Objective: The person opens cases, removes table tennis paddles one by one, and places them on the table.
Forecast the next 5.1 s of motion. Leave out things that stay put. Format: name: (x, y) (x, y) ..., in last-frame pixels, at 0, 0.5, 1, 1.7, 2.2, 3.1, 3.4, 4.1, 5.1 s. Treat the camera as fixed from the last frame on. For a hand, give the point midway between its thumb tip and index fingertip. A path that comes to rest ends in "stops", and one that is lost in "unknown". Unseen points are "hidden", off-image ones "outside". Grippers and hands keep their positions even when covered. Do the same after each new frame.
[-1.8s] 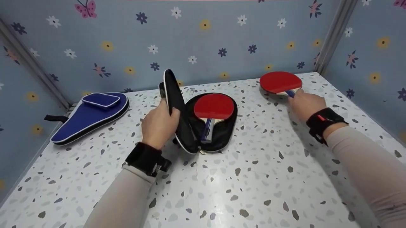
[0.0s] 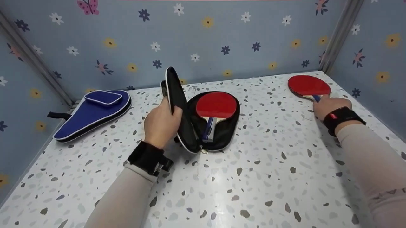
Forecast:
red table tennis paddle with blue handle: (215, 110) (215, 110) (215, 110) (216, 107) (214, 107) (211, 106) (211, 106) (212, 104) (265, 82)
right hand: (317, 107) (305, 95) (243, 105) (205, 129) (205, 132) (216, 124) (217, 119) (222, 115) (270, 94)

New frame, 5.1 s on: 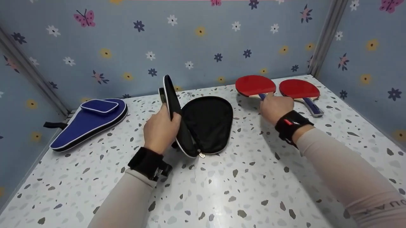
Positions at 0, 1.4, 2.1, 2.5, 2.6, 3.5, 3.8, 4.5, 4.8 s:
red table tennis paddle with blue handle: (256, 87) (299, 87) (300, 88) stops
olive green paddle case: (193, 124) (194, 124) (195, 124) (195, 124) (195, 124) (205, 114) (208, 113) (207, 119) (207, 121)
left hand: (170, 110) (170, 111) (169, 111) (170, 111) (171, 111) (197, 113) (206, 117) (217, 131) (220, 136)
right hand: (262, 98) (299, 104) (299, 109) (296, 107) (294, 105) (254, 90) (244, 98) (236, 105) (235, 104)

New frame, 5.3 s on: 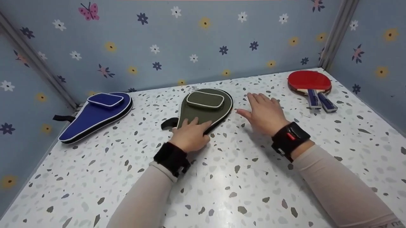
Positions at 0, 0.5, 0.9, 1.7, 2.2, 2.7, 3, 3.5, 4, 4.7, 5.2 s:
olive green paddle case: (203, 111) (174, 105) (162, 105) (156, 105) stops
left hand: (205, 125) (182, 115) (173, 112) (170, 110) (134, 97) (106, 108) (102, 117) stops

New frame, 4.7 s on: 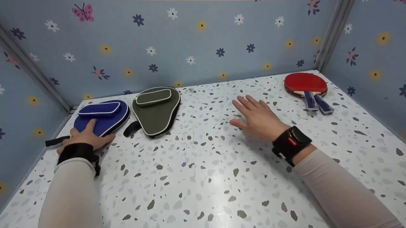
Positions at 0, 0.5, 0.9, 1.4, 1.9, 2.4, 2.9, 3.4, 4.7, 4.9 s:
blue paddle case: (98, 121) (99, 120) (100, 117) (117, 100) (162, 95) (206, 109) (226, 120) (225, 123) (229, 130) (230, 130)
left hand: (100, 124) (98, 124) (93, 120) (112, 106) (155, 101) (194, 113) (215, 123) (217, 129) (214, 136) unknown
right hand: (227, 108) (212, 119) unknown

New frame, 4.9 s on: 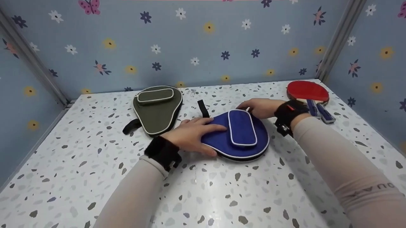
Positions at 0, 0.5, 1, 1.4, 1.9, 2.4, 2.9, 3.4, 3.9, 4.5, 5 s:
right hand: (240, 109) (245, 112) (246, 112) (247, 114) (244, 113) (247, 115) (258, 120) (265, 128) (264, 127) (265, 130) (267, 136)

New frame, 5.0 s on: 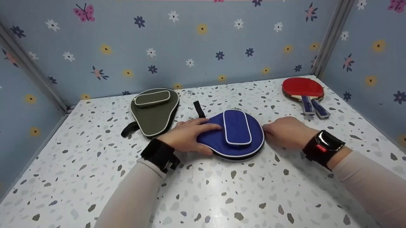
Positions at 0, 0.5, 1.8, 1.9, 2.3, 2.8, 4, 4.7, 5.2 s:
blue paddle case: (228, 133) (228, 133) (222, 124) (222, 122) (222, 123) (222, 122) (222, 122) (220, 121) (217, 123)
right hand: (263, 133) (264, 141) (253, 118) (253, 117) (252, 117) (255, 121) (251, 137) (245, 134) (249, 121)

